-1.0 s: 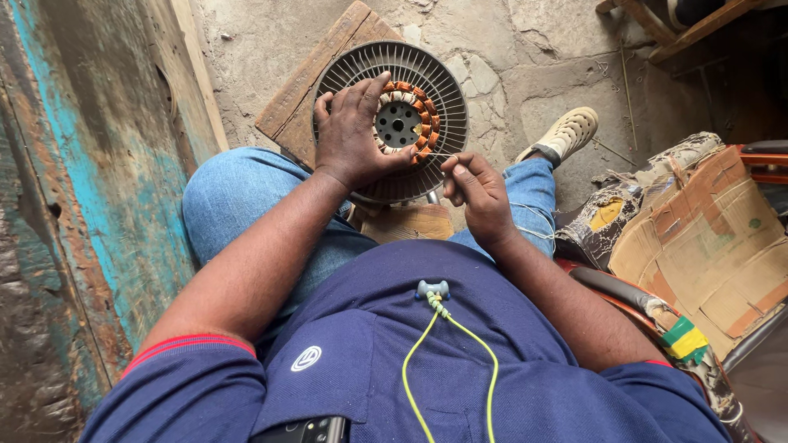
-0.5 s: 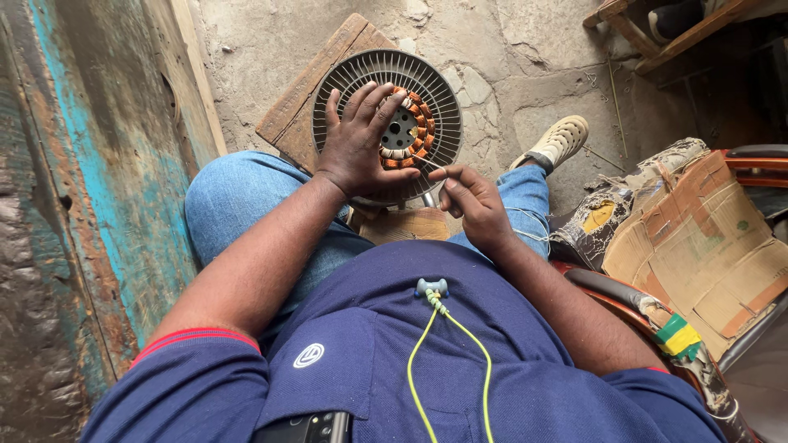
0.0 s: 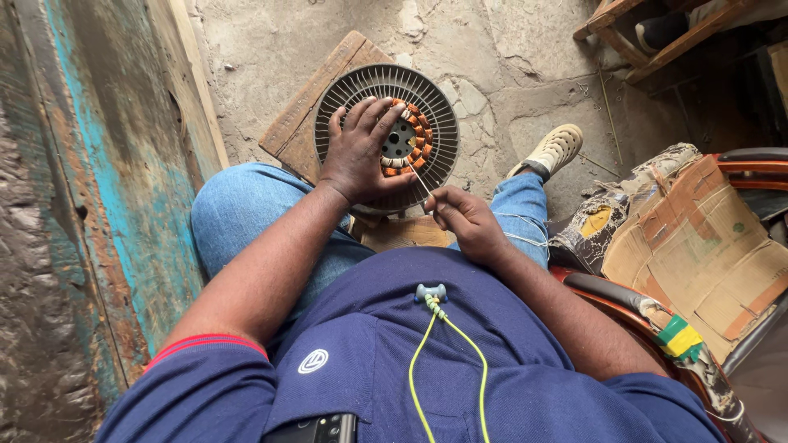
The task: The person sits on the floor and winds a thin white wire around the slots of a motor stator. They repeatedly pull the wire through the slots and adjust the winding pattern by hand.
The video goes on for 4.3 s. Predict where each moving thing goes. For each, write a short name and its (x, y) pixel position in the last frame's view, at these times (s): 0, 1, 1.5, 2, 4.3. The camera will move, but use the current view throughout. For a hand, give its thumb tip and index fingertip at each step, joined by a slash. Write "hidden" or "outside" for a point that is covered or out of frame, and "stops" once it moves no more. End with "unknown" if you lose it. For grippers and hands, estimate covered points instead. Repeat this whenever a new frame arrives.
thin white wire: (422, 182) (419, 183) (433, 173) (387, 104) (372, 152)
left hand: (416, 182)/(400, 104) (416, 174)/(395, 96) (461, 135)/(435, 34) outside outside
right hand: (439, 205)/(428, 208) (433, 210)/(415, 199) (457, 217)/(439, 201) (473, 207)/(458, 195) (475, 214)/(468, 190)

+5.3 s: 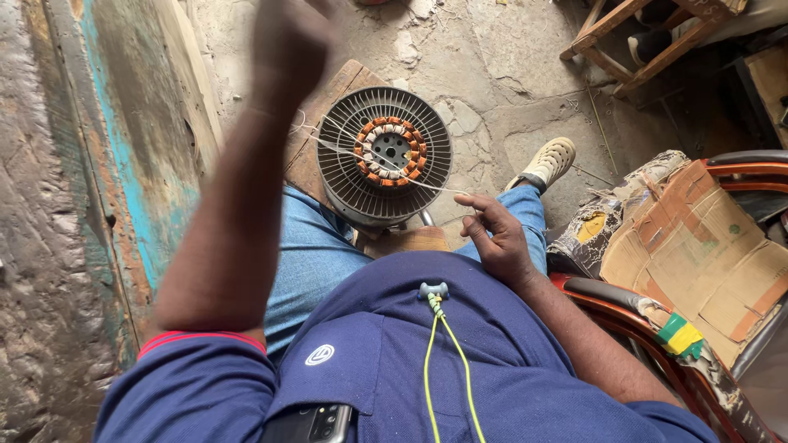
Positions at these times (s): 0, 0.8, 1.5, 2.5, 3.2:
thin white wire: (376, 167) (425, 135) (386, 116) (374, 146) (382, 154)
left hand: outside/(326, 19) (395, 101)/(393, 97) (317, 32)/(309, 33) (459, 208)/(436, 204) (468, 186)/(446, 198)
right hand: (467, 221)/(460, 200) (472, 224)/(459, 219) (473, 217)/(464, 201) (475, 218)/(469, 209) (522, 190)/(516, 184)

